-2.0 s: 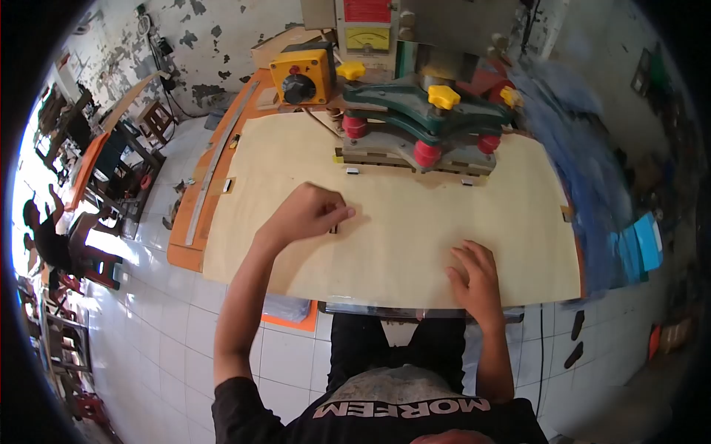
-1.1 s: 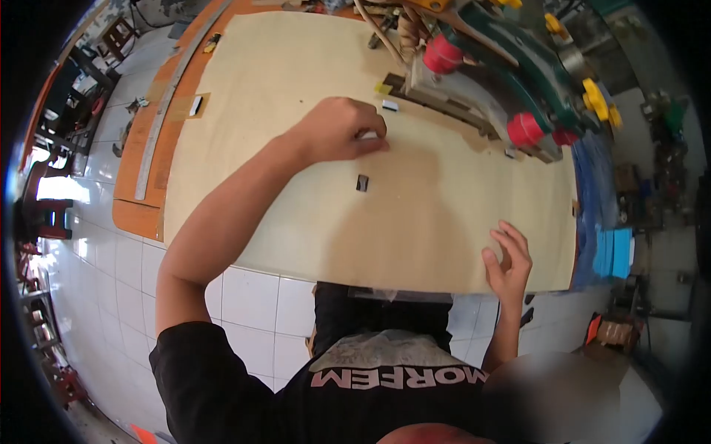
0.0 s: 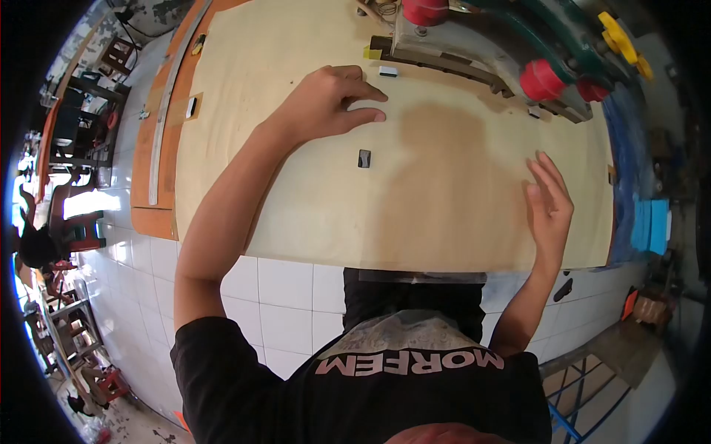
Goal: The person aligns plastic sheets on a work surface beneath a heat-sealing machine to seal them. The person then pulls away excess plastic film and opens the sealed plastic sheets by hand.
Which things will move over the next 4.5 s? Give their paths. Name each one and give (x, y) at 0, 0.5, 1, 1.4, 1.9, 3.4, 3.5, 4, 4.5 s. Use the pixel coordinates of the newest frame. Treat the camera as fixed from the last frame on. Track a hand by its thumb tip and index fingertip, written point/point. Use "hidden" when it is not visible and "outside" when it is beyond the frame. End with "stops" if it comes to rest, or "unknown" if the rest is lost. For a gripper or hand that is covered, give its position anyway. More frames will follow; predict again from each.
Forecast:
short clear plastic sheet: (450, 198) (452, 198) (460, 195) (474, 205) (476, 207) (468, 203) (467, 203) (467, 205) (460, 207)
right hand: (531, 183)/(535, 164) (527, 195)/(532, 174) stops

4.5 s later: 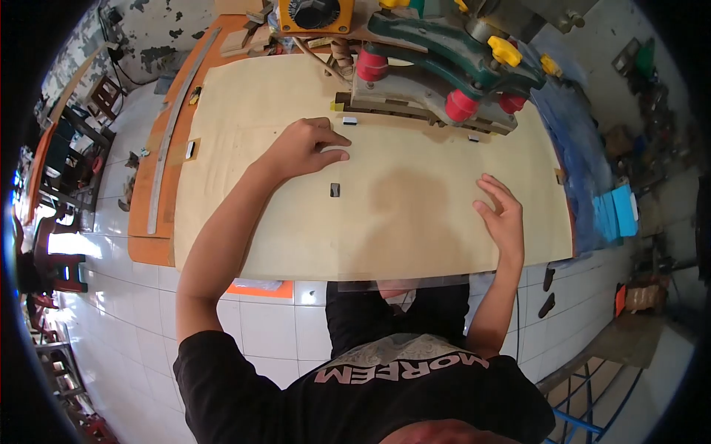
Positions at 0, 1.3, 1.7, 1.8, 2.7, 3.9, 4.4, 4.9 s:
left hand: (343, 158)/(347, 144) (347, 155)/(349, 141) (347, 155)/(349, 142) (345, 156)/(349, 141) (355, 154)/(352, 143) (503, 342)/(505, 333) (503, 353)/(507, 347) (507, 326)/(508, 300)
right hand: (477, 206)/(480, 183) (478, 203)/(483, 180) (477, 201)/(483, 180) (477, 201)/(483, 180) (498, 199)/(502, 183) (561, 291)/(555, 287) (560, 299)/(552, 296) (520, 304)/(518, 294)

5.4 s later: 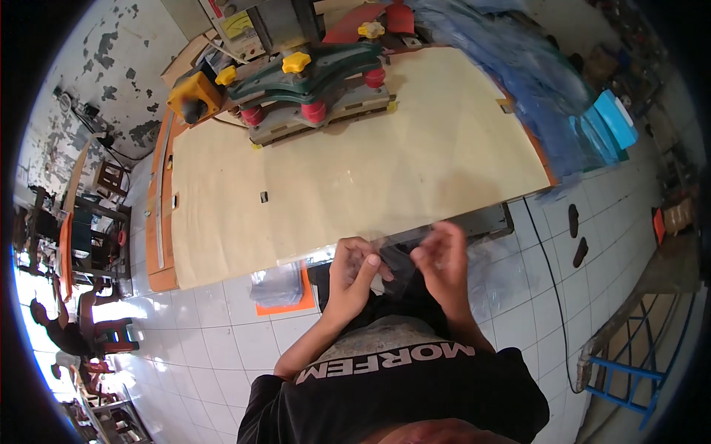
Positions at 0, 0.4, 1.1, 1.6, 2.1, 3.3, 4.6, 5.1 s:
long clear plastic sheet: (422, 272) (433, 267) (506, 271) (525, 310) (442, 333) (305, 231) (328, 320) (318, 318)
left hand: (378, 258)/(375, 249) (395, 280)/(388, 221) (505, 247)/(506, 245) (523, 280)/(524, 280) (358, 308)/(357, 306) (93, 293)/(97, 282) (300, 308)/(301, 300) (89, 380)/(84, 364)
right hand: (415, 252)/(420, 237) (399, 270)/(403, 245) (611, 366)/(614, 337) unknown

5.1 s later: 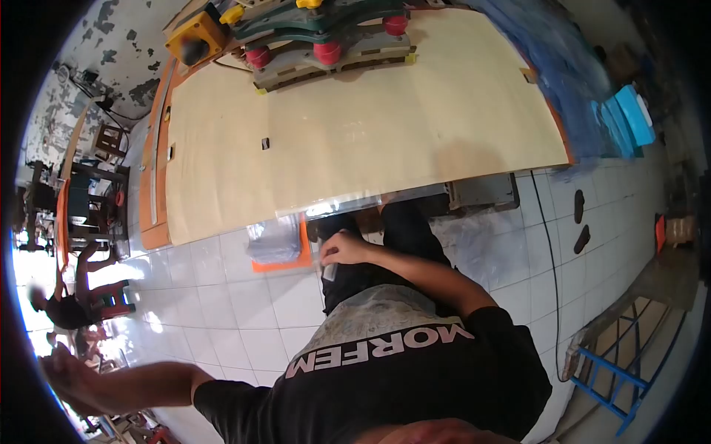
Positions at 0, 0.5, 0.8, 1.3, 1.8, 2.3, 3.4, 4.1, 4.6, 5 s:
long clear plastic sheet: (317, 277) (269, 298) (304, 225) (330, 150) (321, 149) (320, 152) (331, 138) (361, 153) (361, 154) (349, 141)
left hand: (72, 355)/(66, 337) (61, 347)/(60, 337) (102, 257)/(106, 253) (157, 162)/(160, 175) (185, 145)/(173, 146) (202, 141)/(185, 137) (207, 138)/(186, 135) unknown
right hand: (325, 262)/(324, 259) (427, 244)/(429, 241) (557, 170)/(554, 171) (530, 68)/(530, 71) (524, 67)/(525, 64) (542, 71)/(548, 67) (534, 72)/(539, 68) (536, 75)/(537, 72) stops

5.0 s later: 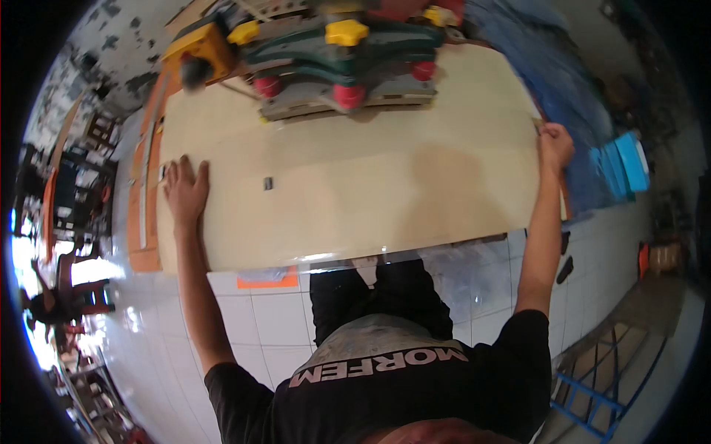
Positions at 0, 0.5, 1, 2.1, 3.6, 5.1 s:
long clear plastic sheet: (358, 190) (337, 189) (335, 189) (339, 184) (344, 187) (336, 194)
left hand: (204, 165)/(183, 156) (204, 166)/(181, 158) (203, 166)/(181, 159) (204, 164)/(181, 156) (202, 164)/(179, 156) (165, 212)/(169, 212)
right hand: (545, 129)/(547, 127) (542, 129)/(546, 127) (541, 130)/(546, 127) (543, 129)/(547, 126) (548, 126)/(551, 124) (542, 180)/(541, 182)

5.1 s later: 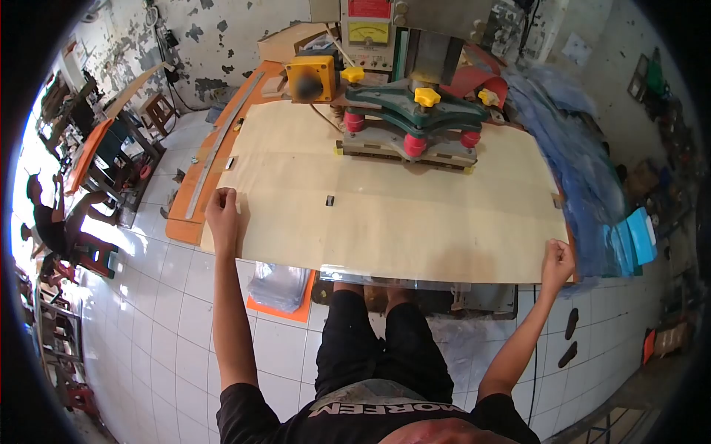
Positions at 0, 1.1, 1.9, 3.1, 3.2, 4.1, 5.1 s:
long clear plastic sheet: (389, 219) (388, 218) (391, 221) (393, 221) (393, 217) (372, 219) (364, 219)
right hand: (554, 240)/(553, 243) (555, 241)/(554, 244) (555, 242)/(554, 243) (557, 210)/(556, 206) (560, 225)/(561, 221) (494, 200)/(501, 182) (479, 188)/(482, 187)

